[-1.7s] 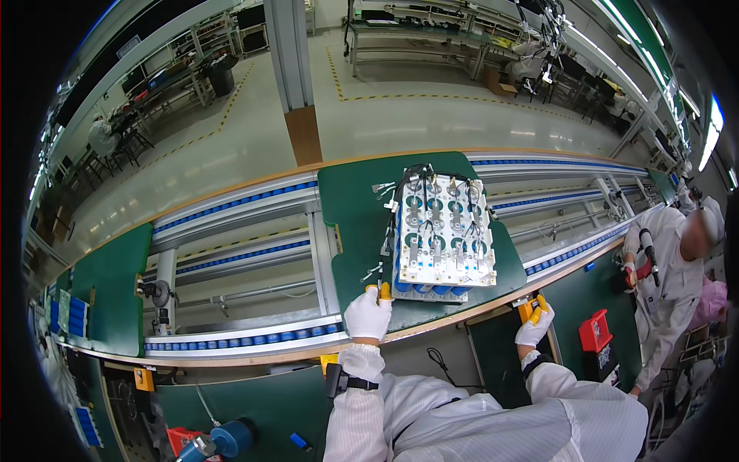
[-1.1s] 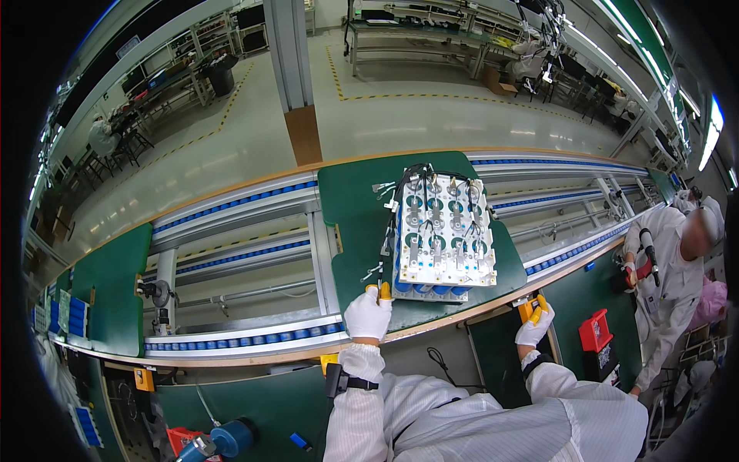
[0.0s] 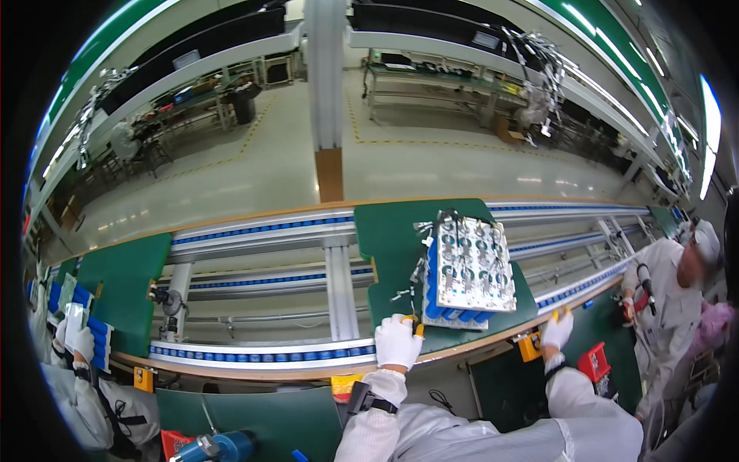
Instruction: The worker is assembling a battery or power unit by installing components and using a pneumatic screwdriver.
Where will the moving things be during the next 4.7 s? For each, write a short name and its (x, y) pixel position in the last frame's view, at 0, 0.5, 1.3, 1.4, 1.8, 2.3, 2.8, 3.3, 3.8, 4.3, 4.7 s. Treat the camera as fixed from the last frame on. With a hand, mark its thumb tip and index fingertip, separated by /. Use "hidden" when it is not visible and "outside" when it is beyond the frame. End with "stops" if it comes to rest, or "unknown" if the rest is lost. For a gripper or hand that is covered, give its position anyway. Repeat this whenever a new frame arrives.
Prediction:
green conveyor pallet: (416, 271) (433, 272) (457, 260) (460, 258) (488, 266) (519, 258) (529, 253) stops
left hand: (417, 332)/(408, 326) (405, 388)/(401, 382) (399, 367)/(403, 367) (399, 369)/(402, 369) (386, 377)/(388, 375) (378, 395)/(385, 394) (379, 392)/(384, 395) (376, 392)/(380, 394) (389, 385)/(380, 385) (387, 384)/(377, 383) (378, 377)/(371, 378)
right hand: (552, 314)/(559, 309) (523, 280)/(530, 284) unknown

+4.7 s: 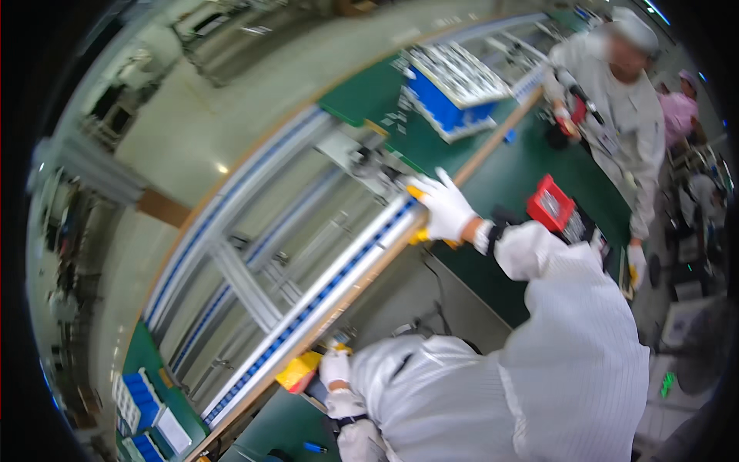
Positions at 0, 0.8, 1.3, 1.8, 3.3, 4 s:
small blue stamp: (314, 447) (314, 447) (314, 447) (314, 447) (314, 447) (308, 414)
left hand: (346, 347)/(342, 350) (357, 348)/(360, 338) (342, 383)/(347, 370) (322, 406)/(322, 402) outside (304, 437)/(277, 430)
right hand: (423, 233)/(420, 189) (332, 335)/(316, 293) (316, 352)/(292, 319) (291, 383)/(272, 351) (258, 357)/(261, 347) (288, 453)/(265, 434)

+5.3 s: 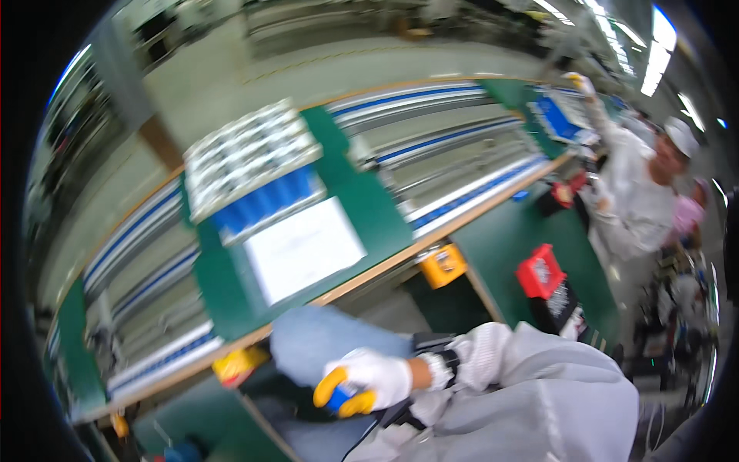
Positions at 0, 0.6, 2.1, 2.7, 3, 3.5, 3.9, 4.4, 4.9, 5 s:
small blue stamp: (342, 398) (299, 216) (306, 229) outside outside outside stops
blue-cell battery pack with white holders: (254, 171) (254, 171) (254, 171) (254, 171) (254, 171) (275, 162) (273, 156) (202, 321) outside outside
left hand: (478, 356)/(470, 350) (475, 353)/(467, 347) (443, 371)/(442, 355) outside outside (200, 185)/(187, 193) (220, 169)/(221, 173) (191, 392)/(191, 386) outside outside
right hand: (338, 416)/(323, 399) (306, 215)/(306, 210) (314, 233)/(308, 230) (300, 452)/(274, 441) (308, 446)/(290, 442) (308, 117)/(314, 119) (314, 122)/(314, 130) (205, 221)/(217, 228) outside outside

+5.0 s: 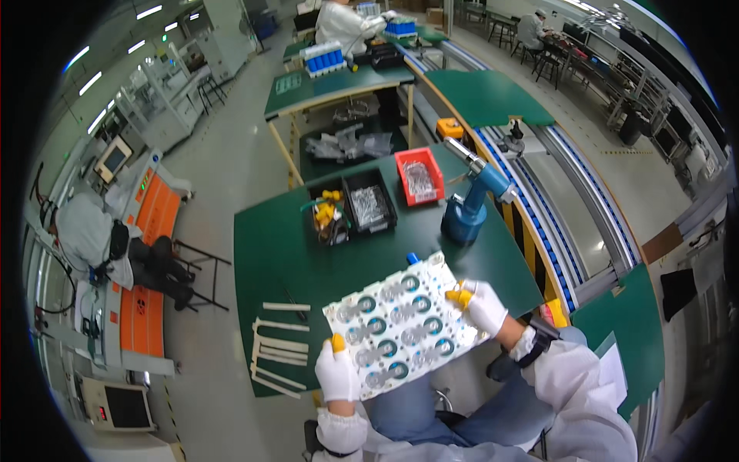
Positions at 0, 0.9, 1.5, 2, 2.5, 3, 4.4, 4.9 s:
blue-cell battery pack with white holders: (402, 326) (402, 282) (415, 274) (397, 297) stops
beige comb-shaped template: (278, 348) hidden hidden (207, 389) (460, 359) (434, 337) (466, 302) (469, 308)
left hand: (338, 341)/(342, 346) (379, 271)/(376, 268) (350, 308)/(345, 302) (197, 368)/(196, 379) (359, 355)/(358, 336) (357, 333)/(336, 308) (353, 349)/(352, 327) (374, 360)/(370, 330)
right hand: (451, 294)/(445, 297) (435, 261)/(432, 267) (444, 282)/(440, 279) (481, 279)/(477, 265) (467, 297)/(455, 266) (478, 390)/(466, 337) (454, 322)/(451, 309) (450, 320)/(456, 309)

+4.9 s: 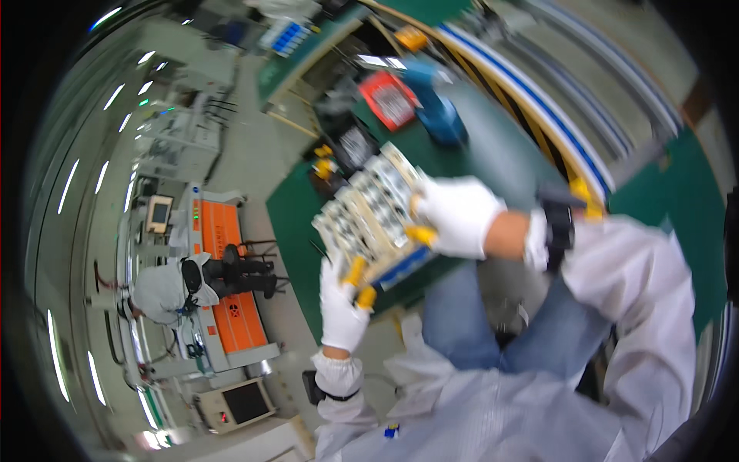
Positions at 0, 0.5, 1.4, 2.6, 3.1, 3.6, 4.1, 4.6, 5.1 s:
left hand: (366, 287)/(353, 260) (281, 406)/(289, 366) (264, 397)/(277, 361) (220, 430)/(234, 409) (222, 438)/(176, 379) (290, 408)/(267, 356) (328, 312)/(334, 282) (300, 440)/(319, 440) (592, 301)/(603, 293)
right hand: (420, 230)/(427, 216) (415, 217)/(412, 202) (422, 202)/(420, 190) (433, 196)/(429, 184) (426, 194)/(414, 179) (429, 166)/(416, 153) (422, 141)/(414, 128) unknown

